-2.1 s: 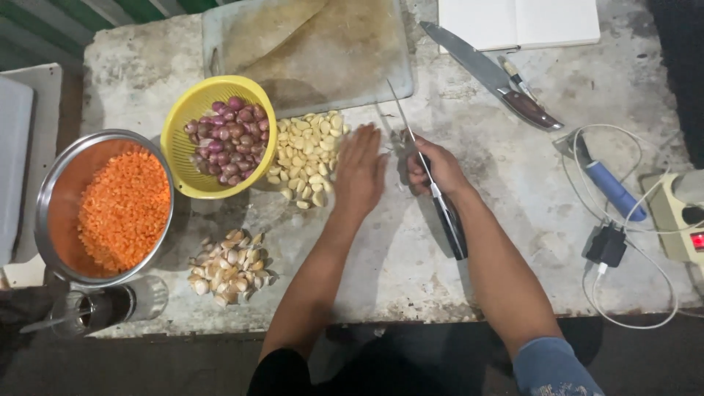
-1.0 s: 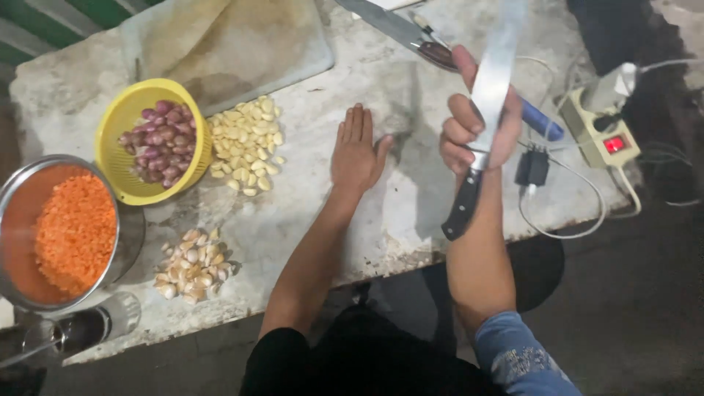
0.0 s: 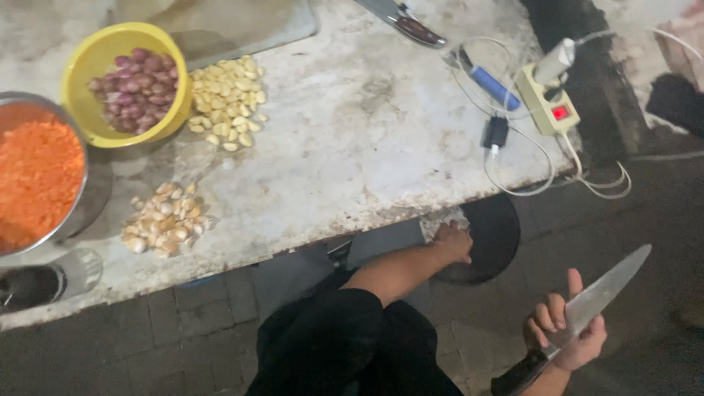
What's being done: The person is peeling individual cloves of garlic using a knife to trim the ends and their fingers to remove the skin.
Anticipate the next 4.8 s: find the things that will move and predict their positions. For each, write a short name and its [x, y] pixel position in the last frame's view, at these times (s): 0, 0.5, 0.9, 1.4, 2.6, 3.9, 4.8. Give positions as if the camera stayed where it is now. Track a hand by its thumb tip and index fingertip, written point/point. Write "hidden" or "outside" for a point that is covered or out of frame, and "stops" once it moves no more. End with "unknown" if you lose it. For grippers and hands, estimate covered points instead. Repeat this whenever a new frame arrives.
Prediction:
black-handled kitchen knife: [577, 319] [463, 210] [373, 197] [395, 200] [330, 96] [326, 90] [324, 86]
left hand: [469, 259]/[465, 246] [390, 289]/[401, 275] [169, 199]/[178, 193] [169, 194]/[171, 180] [299, 69]/[294, 63] [300, 66]/[294, 59] [291, 62]/[292, 56]
right hand: [597, 314]/[573, 269] [472, 210]/[438, 180] [377, 184]/[345, 166] [398, 186]/[368, 168] [316, 71]/[302, 81] [310, 65]/[301, 59] [311, 60]/[302, 54]

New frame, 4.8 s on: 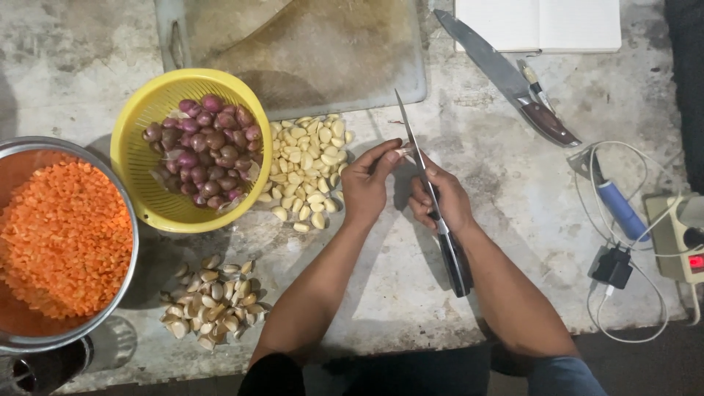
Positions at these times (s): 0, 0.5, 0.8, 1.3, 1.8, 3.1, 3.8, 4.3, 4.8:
garlic clove: [400, 152] [387, 147] [376, 144] [393, 151] [396, 150] [398, 152] [397, 151] stops
left hand: [393, 152]/[394, 142] [376, 146]/[383, 136] [364, 143]/[372, 135] [382, 148]/[388, 138] [390, 153]/[392, 143] [390, 153]/[395, 143] [390, 152]/[395, 139] stops
right hand: [426, 166]/[407, 142] [432, 165]/[414, 140] [434, 164]/[416, 141] [431, 168]/[408, 165] [424, 181]/[406, 150] [429, 176]/[403, 151] [429, 176]/[404, 148] [430, 174]/[407, 146] [435, 171]/[412, 142]

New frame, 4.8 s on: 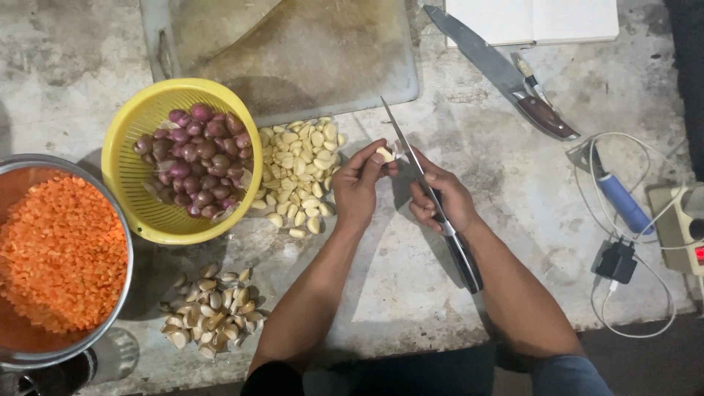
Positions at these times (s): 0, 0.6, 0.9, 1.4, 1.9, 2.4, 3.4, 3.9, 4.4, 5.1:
right hand: [427, 172]/[404, 142] [419, 181]/[394, 160] [421, 180]/[400, 151] [423, 178]/[402, 150] [425, 177]/[397, 151] [421, 180]/[393, 151] [420, 180]/[395, 150] [419, 184]/[397, 151] [415, 187]/[393, 154] [422, 183]/[394, 152]

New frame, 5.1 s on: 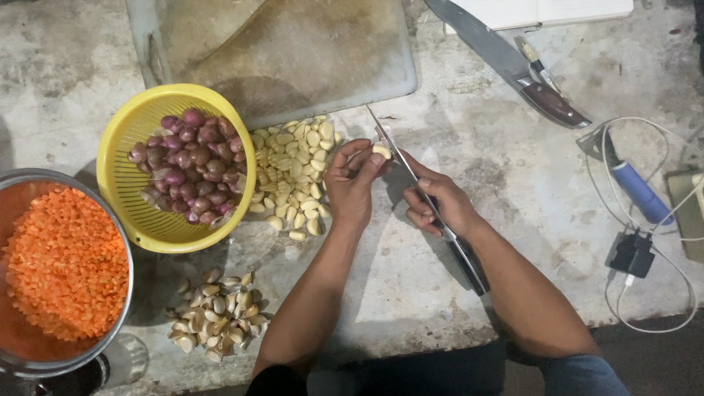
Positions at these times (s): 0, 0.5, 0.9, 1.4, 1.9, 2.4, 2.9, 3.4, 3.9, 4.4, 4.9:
right hand: [420, 182]/[392, 150] [420, 181]/[391, 150] [421, 185]/[394, 149] [420, 185]/[397, 152] [426, 180]/[400, 148] [427, 177]/[400, 145] [428, 170]/[422, 163] [413, 185]/[398, 154] stops

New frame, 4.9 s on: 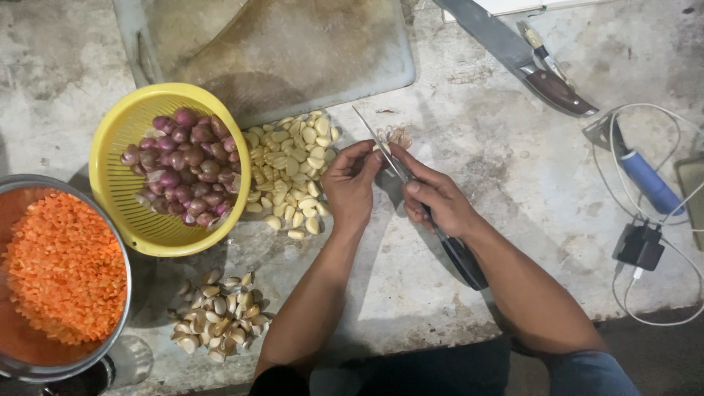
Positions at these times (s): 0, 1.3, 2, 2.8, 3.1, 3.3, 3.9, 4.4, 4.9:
black-handled kitchen knife: [419, 200] [421, 200] [428, 198] [420, 201] [424, 200] [424, 199] [428, 191] [428, 190] [441, 186]
left hand: [380, 153]/[371, 142] [380, 154]/[369, 145] [380, 152]/[373, 138] [375, 153]/[366, 146] [376, 153]/[368, 142] [375, 152]/[370, 139] [378, 153]/[373, 134] [379, 152]/[376, 140] [332, 171]/[333, 170]
right hand: [411, 183]/[393, 148] [410, 184]/[390, 151] [421, 177]/[394, 146] [410, 184]/[390, 151] [415, 180]/[390, 148] [416, 178]/[389, 148] [422, 170]/[396, 144] [423, 170]/[398, 144] [435, 154]/[430, 149]

